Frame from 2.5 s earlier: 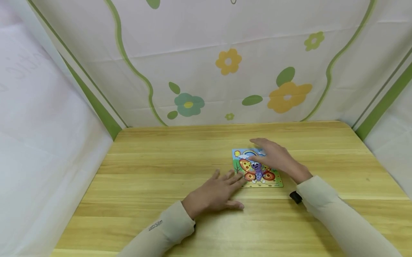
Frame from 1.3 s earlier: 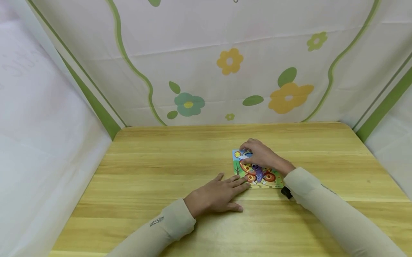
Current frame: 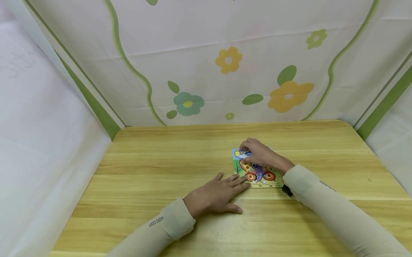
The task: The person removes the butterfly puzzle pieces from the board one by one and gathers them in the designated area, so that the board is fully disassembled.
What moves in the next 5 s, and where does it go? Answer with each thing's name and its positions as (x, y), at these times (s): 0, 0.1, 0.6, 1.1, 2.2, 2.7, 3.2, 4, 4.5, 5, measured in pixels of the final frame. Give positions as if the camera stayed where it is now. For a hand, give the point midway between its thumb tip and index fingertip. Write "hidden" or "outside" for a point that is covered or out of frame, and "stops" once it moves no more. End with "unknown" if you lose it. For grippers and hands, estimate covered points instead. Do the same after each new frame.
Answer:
sun puzzle piece: (242, 156) (242, 156) (242, 156) (242, 156) (242, 155) (241, 155) (241, 155) (253, 148) (272, 142) (282, 142)
right hand: (241, 157) (241, 157) (241, 157) (241, 157) (241, 156) (242, 157) (243, 157) (255, 148) (275, 143) (287, 141)

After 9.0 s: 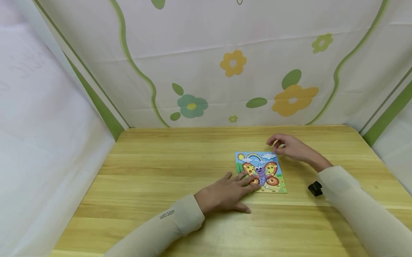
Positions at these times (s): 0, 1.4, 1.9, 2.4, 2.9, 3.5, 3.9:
right hand: (271, 149) (253, 161) (252, 163) (252, 162) (252, 161) (254, 161) (256, 160)

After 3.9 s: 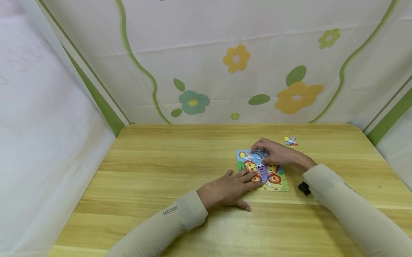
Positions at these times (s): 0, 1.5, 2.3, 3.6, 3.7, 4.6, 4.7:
rainbow puzzle piece: (258, 156) (257, 156) (257, 155) (291, 143) (295, 142) (310, 142) (310, 142)
right hand: (258, 158) (257, 158) (257, 158) (292, 144) (297, 143) (314, 142) (314, 142)

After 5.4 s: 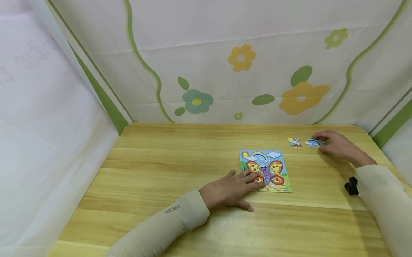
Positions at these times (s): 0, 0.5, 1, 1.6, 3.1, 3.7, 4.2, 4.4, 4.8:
right hand: (319, 143) (320, 143) (320, 142) (307, 146) (272, 164) stops

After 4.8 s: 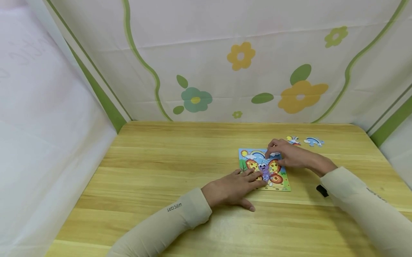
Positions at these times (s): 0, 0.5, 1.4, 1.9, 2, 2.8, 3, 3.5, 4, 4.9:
cloud puzzle piece: (274, 156) (274, 156) (274, 156) (275, 155) (275, 154) (300, 144) (310, 143) (327, 142) (334, 143) (335, 144)
right hand: (272, 162) (272, 162) (272, 158) (274, 156) (275, 155) (300, 144) (308, 143) (327, 142) (337, 142) (338, 143)

